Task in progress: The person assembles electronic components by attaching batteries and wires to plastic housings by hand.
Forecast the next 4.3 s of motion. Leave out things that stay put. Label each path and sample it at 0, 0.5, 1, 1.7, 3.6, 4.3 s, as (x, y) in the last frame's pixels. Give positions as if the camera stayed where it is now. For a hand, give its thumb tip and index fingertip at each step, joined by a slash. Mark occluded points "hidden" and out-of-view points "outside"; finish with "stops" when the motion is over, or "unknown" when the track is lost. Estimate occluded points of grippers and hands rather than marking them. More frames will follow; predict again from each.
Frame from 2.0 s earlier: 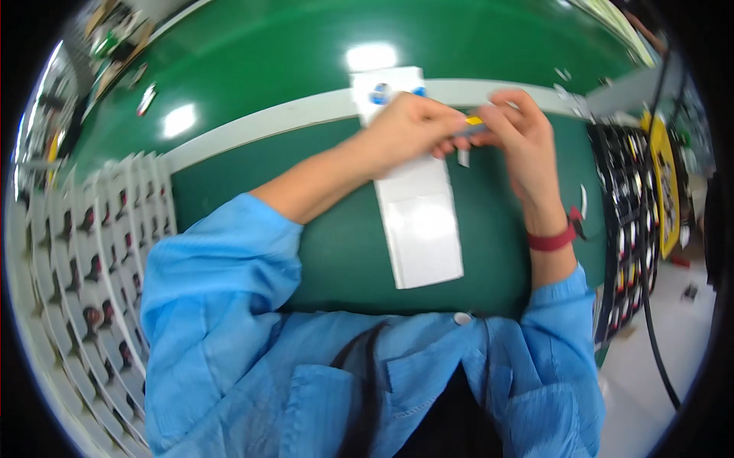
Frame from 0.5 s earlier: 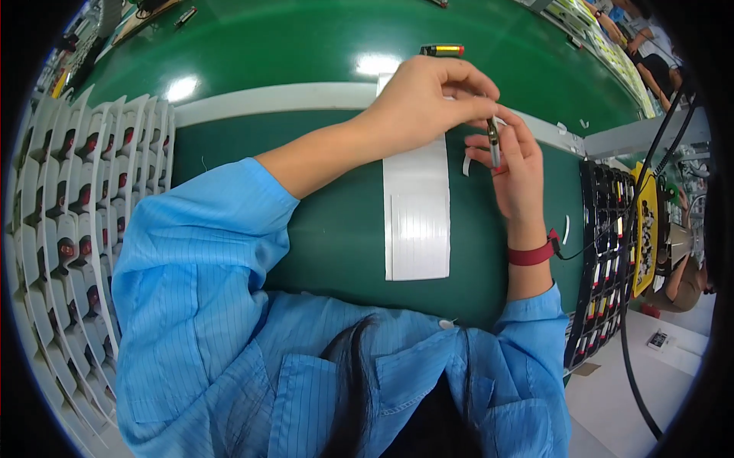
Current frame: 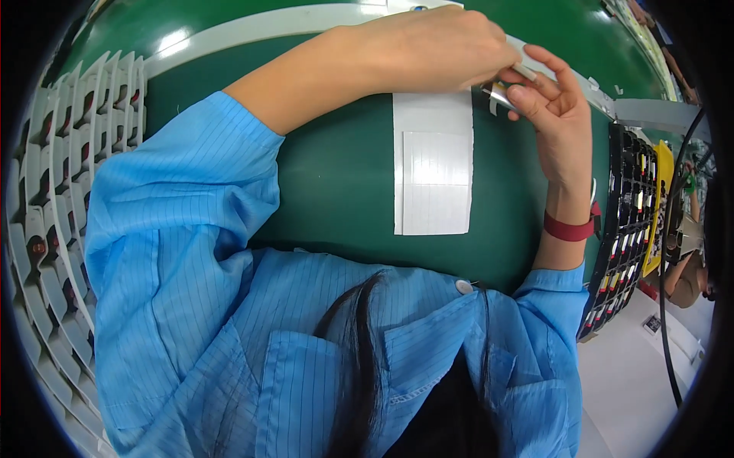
battery and circuit board assembly: (507, 87) (510, 62) (503, 69) (494, 78) (496, 107) (489, 94)
left hand: (488, 71)/(491, 63) (490, 59)/(495, 73) (484, 62)/(489, 70) (488, 64)/(494, 76) (495, 82)/(499, 104) (495, 72)/(498, 101)
right hand: (515, 86)/(520, 52) (472, 163)/(471, 138) (470, 169)/(473, 154) (546, 204)/(575, 166) (533, 94)/(539, 79) (523, 92)/(531, 83)

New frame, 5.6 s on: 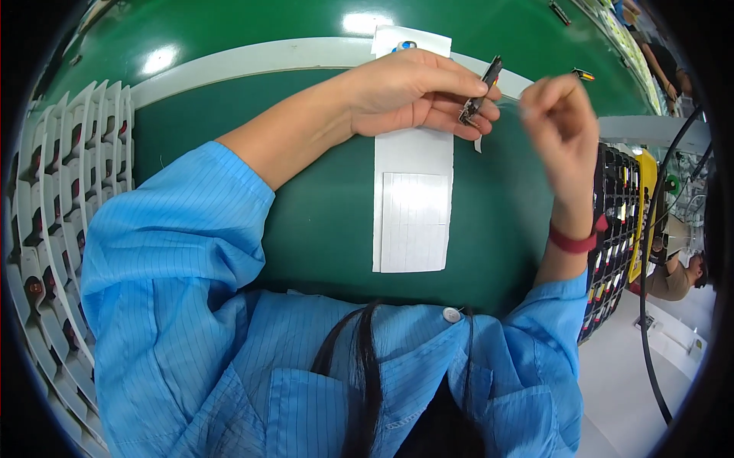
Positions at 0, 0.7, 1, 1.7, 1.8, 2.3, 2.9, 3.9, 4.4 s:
battery and circuit board assembly: (482, 92) (506, 118) (507, 123) (496, 119) (497, 115) (516, 98) outside (540, 49) (540, 49)
battery and circuit board assembly: hidden hidden hidden hidden hidden hidden hidden (618, 201) (535, 147)
left hand: (485, 82)/(495, 99) (485, 103)/(495, 107) (485, 120)/(492, 116) (485, 137)/(494, 123) (488, 141)/(491, 133) (488, 108)/(488, 83) (480, 17)/(475, 10) (466, 194)/(480, 186) (517, 143)/(519, 135)
right hand: (531, 100)/(539, 89) (522, 113)/(525, 91) (504, 110)/(527, 103) (496, 107)/(520, 101) (501, 103)/(516, 94) (549, 97)/(539, 83) (531, 102)/(526, 96) (621, 207)/(623, 206) (555, 161)/(561, 143)

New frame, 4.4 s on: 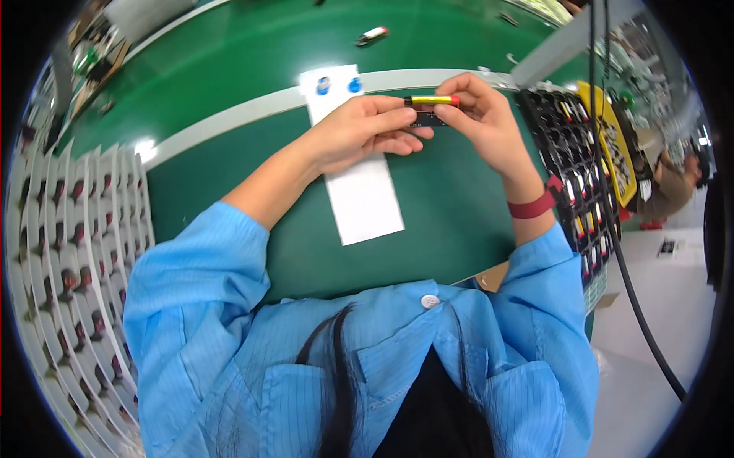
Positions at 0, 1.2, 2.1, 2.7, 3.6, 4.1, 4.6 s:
battery and circuit board assembly: (430, 109) (389, 97) (395, 121) (396, 120) (397, 120) (400, 124) (392, 126)
left hand: (409, 111)/(420, 109) (378, 98)/(385, 95) (378, 109)/(390, 110) (377, 109)/(390, 109) (385, 115)/(390, 113) (385, 113)/(396, 114) (383, 110)/(398, 123)
right hand: (450, 111)/(450, 96) (378, 167)/(373, 147) (417, 103)/(422, 95) (417, 105)/(422, 99) (413, 107)/(423, 99) (420, 105)/(423, 95) (413, 106)/(414, 95)

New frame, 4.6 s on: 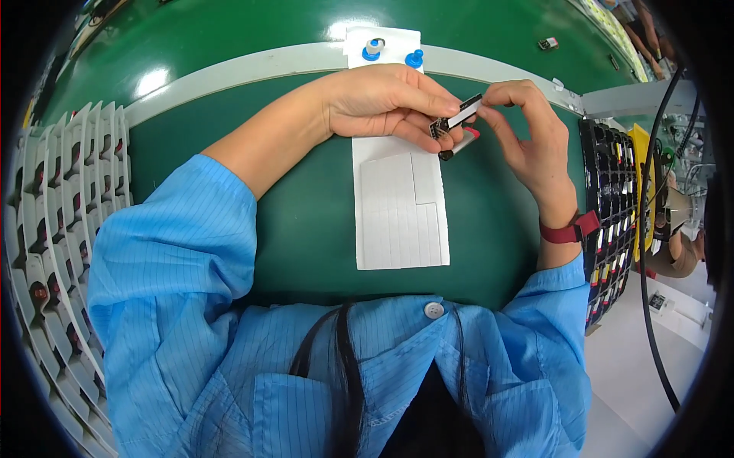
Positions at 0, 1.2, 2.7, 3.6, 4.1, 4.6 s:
battery and circuit board assembly: (458, 125) (456, 75) (494, 113) (483, 105) (472, 35) (458, 28)
white adhesive strip: (462, 116) (515, 98) hidden hidden hidden hidden
left hand: (454, 103)/(464, 122) (462, 83)/(476, 94) (472, 116)/(483, 107) (473, 133)/(483, 112) (455, 58)/(450, 38) outside
right hand: (489, 108)/(498, 98) (517, 72)/(530, 61) (496, 103)/(506, 77) (497, 94)/(490, 78) (533, 76)/(521, 61) (490, 75)/(483, 69)

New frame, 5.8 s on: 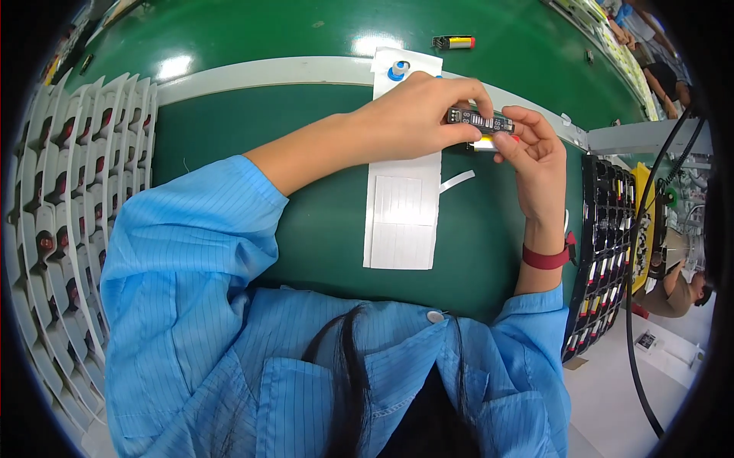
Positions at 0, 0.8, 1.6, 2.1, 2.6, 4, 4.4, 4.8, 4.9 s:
battery and circuit board assembly: (482, 126) (472, 119) (444, 138) (465, 133) (465, 128) (463, 143) (474, 129) (463, 126) (451, 111)
white adhesive strip: hidden hidden hidden (511, 141) (482, 125) (477, 141) (485, 122) (490, 125) (477, 127)
left hand: (472, 135)/(476, 119) (475, 107)/(483, 98) (475, 115)/(480, 109) (471, 114)/(482, 123) (470, 110)/(479, 117) (475, 127)/(480, 142) (480, 133)/(485, 132) (480, 129)/(485, 132) (477, 116)/(484, 123)
right hand: (500, 134)/(502, 111) (497, 127)/(495, 121) (426, 187)/(431, 165) (534, 154)/(547, 143) (506, 131)/(518, 123) (497, 140)/(507, 130) (505, 136)/(518, 125) (498, 128)/(512, 122) (510, 132)/(522, 122)

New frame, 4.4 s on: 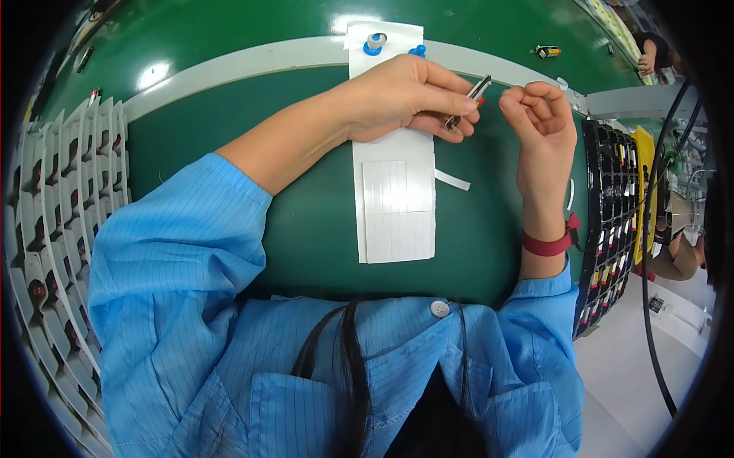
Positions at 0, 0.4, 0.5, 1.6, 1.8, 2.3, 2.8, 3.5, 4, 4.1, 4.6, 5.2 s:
battery and circuit board assembly: (469, 101) (465, 98) (454, 84) (466, 65) (472, 72) (487, 102) (479, 101) (480, 98) (430, 3) outside outside outside
battery and circuit board assembly: (94, 97) (94, 97) (94, 97) (94, 97) (94, 97) (94, 97) (94, 97) (94, 97) (94, 97) (94, 97) (139, 90) (500, 169)
left hand: (472, 103)/(478, 101) (472, 99)/(478, 102) (467, 85)/(475, 92) (459, 58)/(484, 69) (452, 57)/(472, 62) (471, 104)/(483, 95) (473, 107)/(480, 95) (473, 123)/(478, 115) (428, 21)/(416, 7) (397, 4)/outside (185, 43)/(178, 31) (471, 105)/(479, 83)
right hand: (501, 105)/(513, 92) (492, 96)/(507, 88) (506, 100)/(519, 88) (508, 61)/(496, 41) (512, 83)/(503, 49) (511, 101)/(513, 77) (495, 90)/(510, 78) (496, 85)/(503, 76) (515, 76)/(504, 67) (505, 80)/(497, 72) (485, 80)/(480, 72) (503, 96)/(495, 80)

